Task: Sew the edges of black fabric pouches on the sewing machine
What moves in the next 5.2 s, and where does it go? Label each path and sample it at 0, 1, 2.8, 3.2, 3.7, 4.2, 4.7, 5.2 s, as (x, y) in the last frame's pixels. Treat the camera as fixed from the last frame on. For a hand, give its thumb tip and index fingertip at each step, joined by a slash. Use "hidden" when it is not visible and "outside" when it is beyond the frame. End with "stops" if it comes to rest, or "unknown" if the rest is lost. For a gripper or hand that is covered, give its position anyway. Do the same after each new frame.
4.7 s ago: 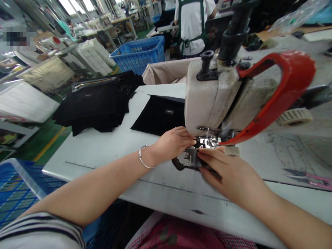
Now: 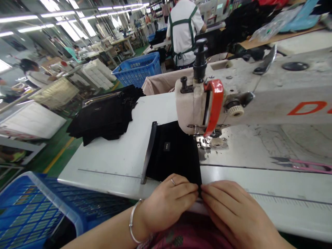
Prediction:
black fabric zipper pouch: (174, 152) (172, 122) (167, 163) (166, 163) (167, 143) (167, 132) (168, 132) (168, 128)
left hand: (194, 201)/(201, 198) (190, 147)/(196, 148) (198, 192)/(203, 175) (199, 203)/(205, 185) (195, 170)/(200, 161) (192, 154)/(197, 147) (192, 152)/(196, 151) (192, 145)/(195, 144)
right hand: (212, 206)/(201, 198) (203, 160)/(199, 151) unknown

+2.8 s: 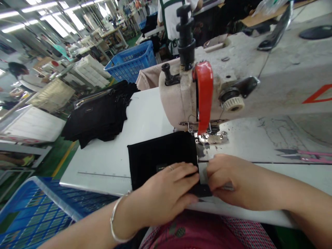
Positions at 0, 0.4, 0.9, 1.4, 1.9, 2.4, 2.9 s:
black fabric zipper pouch: (163, 163) (163, 162) (163, 142) (163, 129) (164, 129) (163, 124) (163, 124)
left hand: (197, 192)/(202, 173) (199, 202)/(205, 184) (193, 168)/(199, 158) (190, 151)/(195, 144) (190, 148)/(194, 147) (190, 141)/(193, 140) (189, 140)/(192, 140)

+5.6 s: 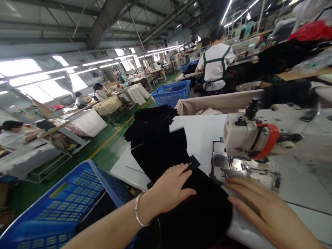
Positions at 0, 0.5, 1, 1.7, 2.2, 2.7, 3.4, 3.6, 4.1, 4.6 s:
black fabric zipper pouch: (179, 183) (198, 207) (217, 232) (218, 226) (183, 224) (202, 173) stops
left hand: (193, 188)/(191, 171) (200, 188)/(202, 183) (207, 204)/(209, 196) (206, 193)/(204, 180) (209, 185)/(216, 171) (227, 156)/(226, 154) (222, 167)/(232, 164) (223, 171)/(235, 167) stops
right hand: (235, 202)/(226, 187) (231, 209)/(228, 205) (252, 232)/(245, 223) (245, 221)/(246, 218) (230, 240)/(209, 233) (240, 181)/(232, 180) (238, 185)/(228, 181) (242, 187)/(231, 183) (242, 186)/(231, 183) (239, 185)/(230, 183)

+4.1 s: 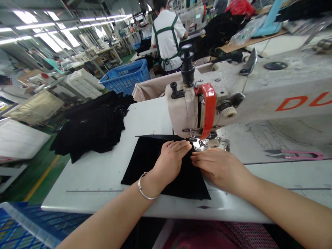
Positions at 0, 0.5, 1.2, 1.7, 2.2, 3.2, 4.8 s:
black fabric zipper pouch: (163, 166) (164, 166) (164, 165) (164, 164) (165, 164) (162, 148) hidden
left hand: (182, 155)/(194, 147) (183, 153)/(194, 147) (184, 189)/(200, 173) (186, 185)/(196, 172) (199, 198)/(207, 190) (192, 177)/(198, 177) unknown
right hand: (200, 165)/(191, 165) (198, 165)/(191, 165) (208, 160)/(211, 160) (213, 199)/(206, 191) (218, 210)/(208, 208) (210, 189)/(199, 182) (211, 154)/(210, 152)

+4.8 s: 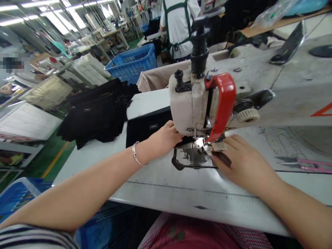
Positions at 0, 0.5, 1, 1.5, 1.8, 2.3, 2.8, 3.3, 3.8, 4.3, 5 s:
black fabric zipper pouch: hidden (176, 199) (171, 182) (171, 177) (171, 183) (173, 183) (174, 184) (172, 184) (172, 181) (171, 182) (172, 186)
right hand: (214, 154)/(214, 153) (208, 169)/(198, 163) (212, 184)/(202, 176) (191, 172)/(194, 155) (191, 206)/(206, 214) outside outside (208, 237)/(200, 245) (198, 240)/outside outside outside

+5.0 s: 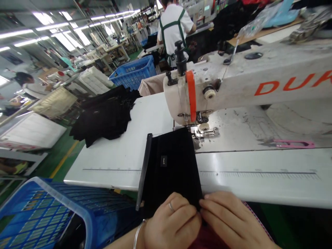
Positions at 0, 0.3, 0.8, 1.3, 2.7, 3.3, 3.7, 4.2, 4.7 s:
black fabric zipper pouch: (171, 167) (171, 158) (171, 140) (170, 127) (164, 115) (157, 122) (158, 120) (162, 163) (168, 170)
left hand: (196, 219)/(201, 219) (195, 204)/(199, 203) (190, 177)/(197, 174) (187, 154)/(193, 152) (181, 137)/(188, 131) (177, 135)/(188, 134) (180, 135)/(188, 134) (182, 145)/(191, 138) (184, 151)/(194, 143)
right hand: (217, 224)/(201, 215) (209, 204)/(197, 201) (205, 181)/(195, 176) (200, 159)/(193, 154) (205, 138)/(202, 135) unknown

